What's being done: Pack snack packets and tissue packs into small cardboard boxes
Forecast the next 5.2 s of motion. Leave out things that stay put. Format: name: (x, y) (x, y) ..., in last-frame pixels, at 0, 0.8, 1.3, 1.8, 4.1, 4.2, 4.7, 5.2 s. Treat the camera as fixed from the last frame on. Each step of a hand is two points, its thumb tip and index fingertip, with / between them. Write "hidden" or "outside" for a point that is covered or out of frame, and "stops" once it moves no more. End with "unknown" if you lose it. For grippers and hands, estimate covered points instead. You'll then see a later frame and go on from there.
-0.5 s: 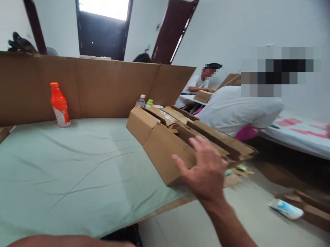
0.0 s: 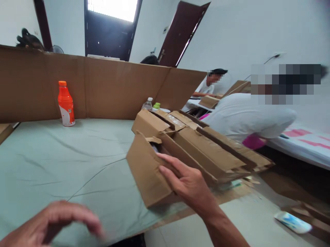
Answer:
small cardboard box with rounded flap: (151, 170) (110, 203) (104, 204) (104, 201) (87, 171) (87, 171) (81, 171) (84, 168)
bunch of pink and white sachets: hidden (97, 190) (95, 195) (93, 193) (83, 120) stops
red snack packet: hidden (105, 208) (105, 208) (105, 208) (105, 208) (105, 208) (80, 180) (85, 111)

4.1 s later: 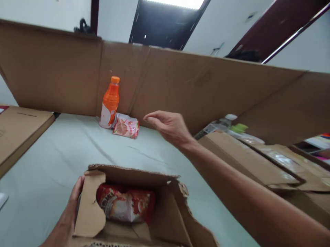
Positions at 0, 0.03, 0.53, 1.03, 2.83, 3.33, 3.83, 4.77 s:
small cardboard box with rounded flap: (138, 209) (139, 211) outside (151, 239) (8, 100) hidden hidden (17, 113)
long narrow cardboard box: (242, 159) (242, 159) (242, 159) (242, 159) (242, 159) (242, 159) (238, 162) outside
red snack packet: (125, 204) (125, 204) (123, 213) (156, 118) (126, 134) stops
left hand: (95, 238)/(76, 180) (95, 238)/(76, 180) outside/(84, 189) (101, 244)/(84, 189) (27, 120)/(12, 112) (105, 215)/(115, 198) (100, 208)/(109, 191) outside/(116, 184)
right hand: (149, 118)/(143, 120) (153, 120)/(146, 122) (141, 217)/(136, 223) (171, 118)/(164, 121) (149, 181)/(142, 176) (207, 168)/(208, 153) (239, 157)/(237, 155) outside

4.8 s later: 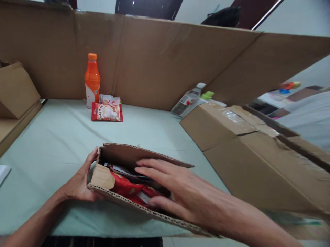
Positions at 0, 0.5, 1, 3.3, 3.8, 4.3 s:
long narrow cardboard box: (137, 185) (141, 188) (120, 163) outside stops
small cardboard box with torn edge: (263, 175) (263, 175) (263, 175) (263, 175) (253, 162) (206, 171)
red snack packet with sachets: (131, 189) (134, 177) (143, 117) (121, 128) stops
left hand: (102, 199)/(96, 148) (104, 199)/(98, 149) (92, 183)/(78, 142) unknown
right hand: (146, 196)/(132, 180) (163, 171)/(157, 184) (154, 113)/(152, 118) (134, 148)/(128, 148) (305, 160)/(301, 149) (243, 179)/(230, 180)

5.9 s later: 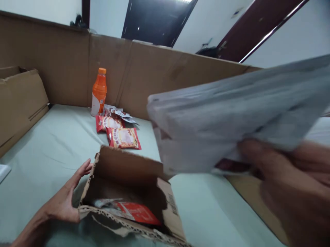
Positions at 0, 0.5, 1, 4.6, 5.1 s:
small cardboard box with torn edge: (131, 199) (123, 189) (124, 188) (56, 102) (56, 102)
small cardboard box with taped flap: (222, 140) (222, 140) (222, 140) hidden (204, 201)
clear and orange snack packet: (131, 211) (131, 211) (103, 194) (119, 117) (119, 117)
left hand: (85, 217)/(87, 160) (83, 208)/(84, 158) (89, 209)/(87, 158) unknown

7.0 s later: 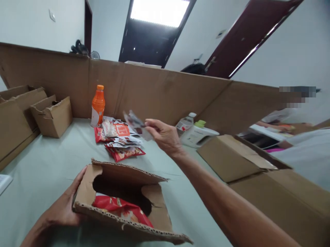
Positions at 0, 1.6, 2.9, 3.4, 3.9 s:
small cardboard box with taped flap: (126, 202) (123, 190) (34, 140) stops
long cardboard box with open flap: (284, 206) hidden hidden hidden (232, 208)
small bunch of white sachets: (137, 125) (155, 146) stops
left hand: (91, 213)/(87, 165) (84, 222)/(78, 167) (99, 207)/(102, 187) (99, 209)/(100, 189) (98, 211)/(101, 184)
right hand: (147, 125)/(144, 123) (146, 181)/(144, 181) unknown

